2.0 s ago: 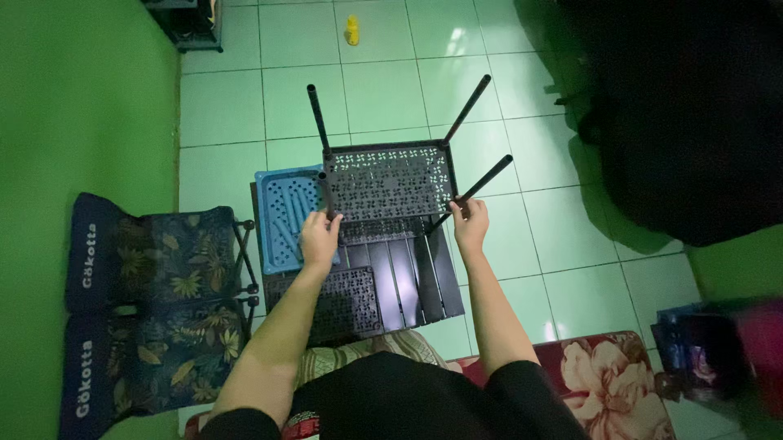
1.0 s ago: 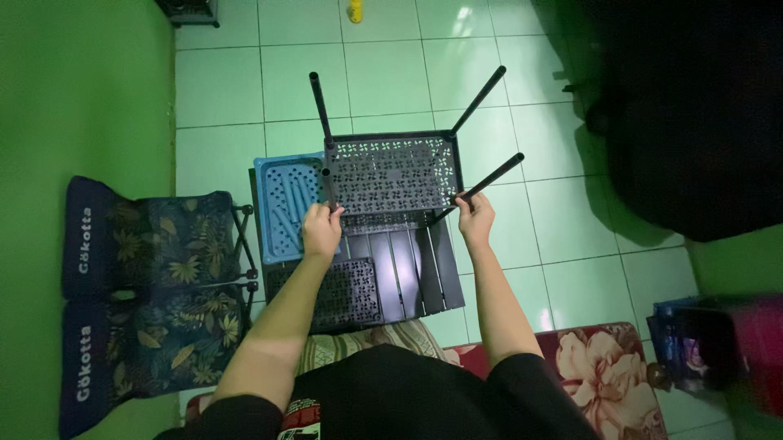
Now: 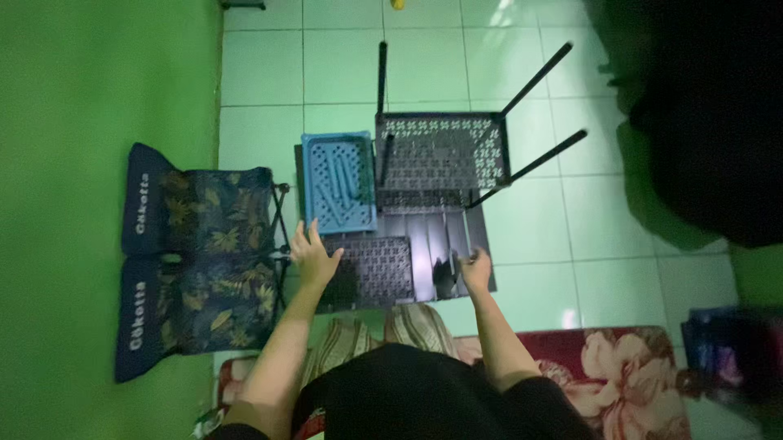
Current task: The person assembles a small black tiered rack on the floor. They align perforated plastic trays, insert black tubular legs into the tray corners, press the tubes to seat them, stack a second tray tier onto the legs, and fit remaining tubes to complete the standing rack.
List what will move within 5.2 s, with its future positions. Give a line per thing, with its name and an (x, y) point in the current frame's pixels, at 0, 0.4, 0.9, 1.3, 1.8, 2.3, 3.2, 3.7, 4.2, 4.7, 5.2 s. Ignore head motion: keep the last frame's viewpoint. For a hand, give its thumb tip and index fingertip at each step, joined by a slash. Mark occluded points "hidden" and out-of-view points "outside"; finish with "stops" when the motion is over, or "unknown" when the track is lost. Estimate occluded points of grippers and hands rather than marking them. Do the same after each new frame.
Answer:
black perforated plastic tray: (366, 271) (366, 271) (367, 273) (376, 277) (460, 283) (624, 228) (538, 19) (531, 34) (527, 33) (522, 37) (521, 40)
left hand: (340, 250)/(313, 221) (299, 290)/(265, 260) (281, 342)/(254, 306) (288, 331)/(266, 299) (392, 319)/(384, 273) (523, 253)/(520, 194) (426, 51)/(421, 29) (430, 65)/(426, 41) (429, 99)/(428, 84) (426, 100)/(426, 87) (507, 99)/(514, 65)
right hand: (457, 252)/(473, 241) (408, 284)/(428, 277) (403, 281)/(409, 284) (413, 296)/(425, 299) (501, 318)/(505, 305) (679, 281)/(693, 268) (645, 25)/(641, 26) (627, 53)/(622, 48) (626, 52)/(617, 45) (620, 56)/(613, 49) (617, 55)/(603, 53)

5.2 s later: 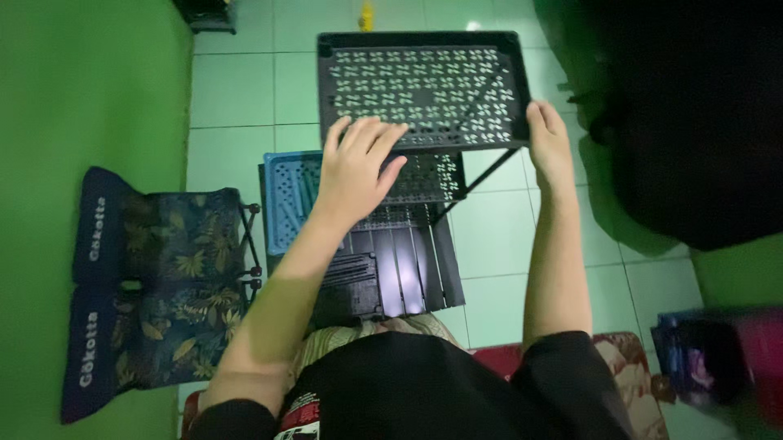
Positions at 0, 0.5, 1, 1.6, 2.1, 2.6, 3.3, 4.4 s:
black perforated plastic tray: (423, 94) (421, 101) (421, 103) (422, 105) (417, 105) (424, 98) (409, 84) (414, 85)
left hand: (399, 162)/(399, 129) (403, 160)/(420, 152) (399, 158)/(420, 152) (398, 160)/(416, 155) (399, 162)/(415, 156) (331, 157)/(317, 136) (338, 152)/(341, 142) (340, 154)/(340, 148)
right hand: (534, 107)/(524, 102) (504, 164)/(528, 144) (505, 161)/(527, 142) (506, 164)/(526, 139) (504, 164)/(519, 140) (514, 177)/(537, 149) (316, 134)/(316, 118) (316, 136)/(317, 127)

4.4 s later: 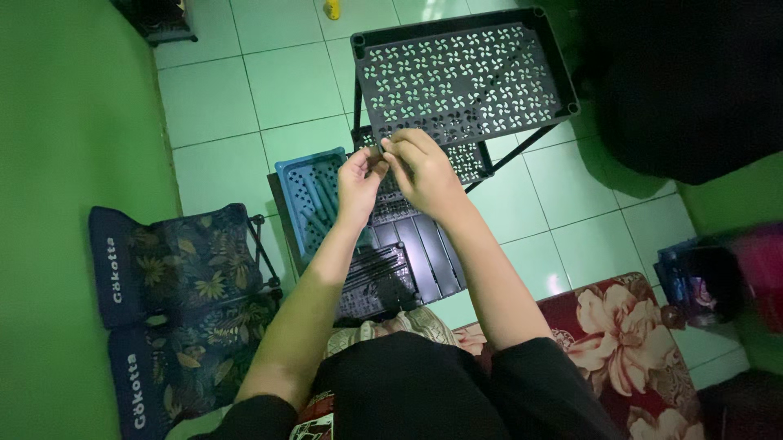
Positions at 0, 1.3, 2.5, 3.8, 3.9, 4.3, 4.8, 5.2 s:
black tiered rack frame with tube legs: (426, 163) (439, 170) (455, 186) (437, 174) (441, 170) (441, 170) (442, 172) (447, 176)
black perforated plastic tray: (462, 82) (474, 102) (502, 109) (465, 105) (469, 107) (469, 107) (471, 119) (476, 107)
left hand: (387, 163)/(386, 157) (399, 211)/(392, 214) (398, 199)/(406, 199) (433, 227)/(429, 214) (421, 206)/(411, 197) (399, 142)/(384, 117) (399, 150)/(388, 124) (393, 176)/(379, 153)
right hand: (387, 156)/(388, 148) (400, 233)/(426, 220) (463, 242)/(478, 225) (499, 211)/(507, 207) (492, 220)/(505, 214) (422, 256)/(458, 240) (433, 246)/(465, 235) (473, 230)/(497, 215)

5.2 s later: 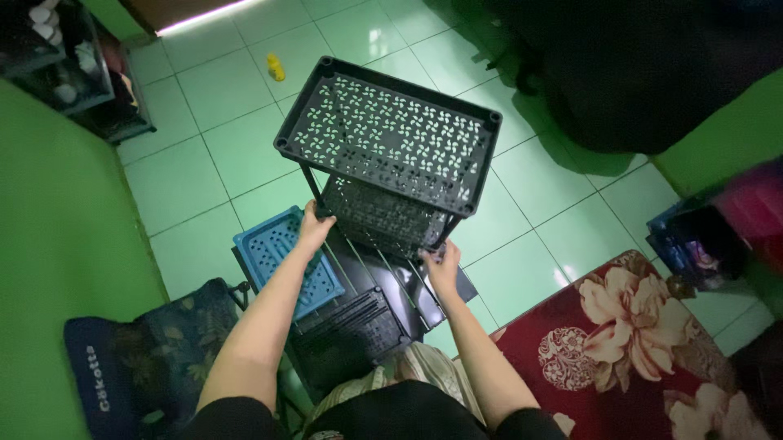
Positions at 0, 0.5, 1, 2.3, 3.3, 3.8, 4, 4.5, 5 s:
black perforated plastic tray: (391, 138) (399, 129) (383, 121) (414, 126) (393, 126) stops
left hand: (334, 216)/(317, 197) (361, 239)/(332, 221) (362, 244)/(327, 232) (325, 195)/(306, 179) (321, 192)/(308, 176) (317, 192)/(305, 177) (317, 193)/(305, 177) (319, 193)/(308, 177) (319, 192)/(311, 180)
right hand: (424, 253)/(443, 234) (446, 219)/(453, 210) (439, 207)/(439, 197) (369, 204)/(354, 189) (346, 191)/(315, 183) stops

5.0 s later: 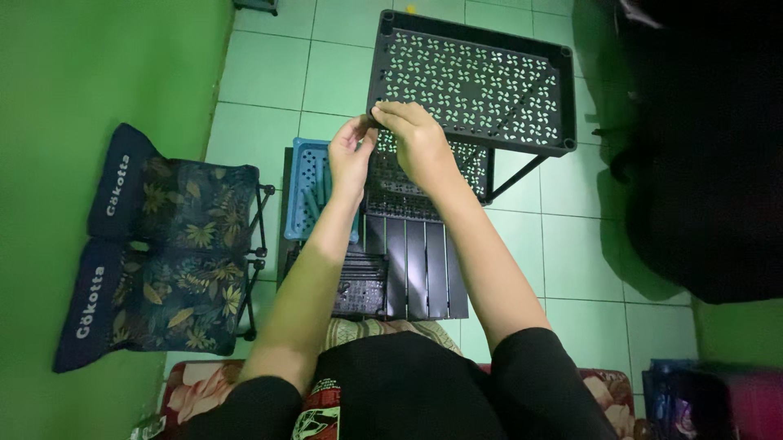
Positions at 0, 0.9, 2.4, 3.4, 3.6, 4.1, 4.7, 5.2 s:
black perforated plastic tray: (471, 88) (470, 90) (444, 96) (443, 95) (440, 94) (444, 92) (473, 83) (470, 91)
left hand: (375, 129)/(373, 115) (376, 131)/(374, 117) (461, 161)/(470, 139) (505, 147)/(529, 136) (504, 147)/(529, 136) (503, 148)/(529, 135) (380, 88)/(357, 80) (368, 114)/(363, 129)
right hand: (396, 129)/(377, 109) (398, 132)/(376, 109) (506, 176)/(534, 161) (509, 153)/(512, 141) (508, 153)/(513, 141) (517, 152)/(552, 124) (575, 131)/(562, 132) (562, 135)/(548, 145)

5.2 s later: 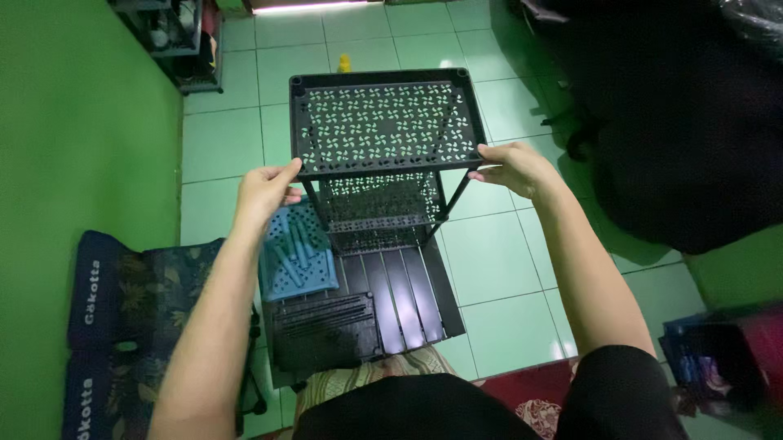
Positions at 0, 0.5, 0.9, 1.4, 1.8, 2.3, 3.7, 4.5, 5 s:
black perforated plastic tray: (387, 123) (399, 132) (399, 134) (388, 116) (382, 114) (377, 119) (385, 130) (383, 127) (375, 105)
left hand: (296, 163)/(298, 177) (307, 174)/(283, 155) (307, 178)/(286, 160) (298, 158)/(281, 141) (307, 179)/(300, 154) (298, 183)/(296, 162) (297, 83)/(301, 104) (292, 81)/(296, 101) (272, 88)/(275, 93)
right hand: (482, 146)/(473, 157) (496, 163)/(494, 160) (498, 164)/(497, 161) (487, 139)/(499, 108) (463, 163)/(473, 133) (466, 161)/(470, 140) (462, 72)/(454, 83) (457, 70)/(454, 79) (473, 71)/(467, 83)

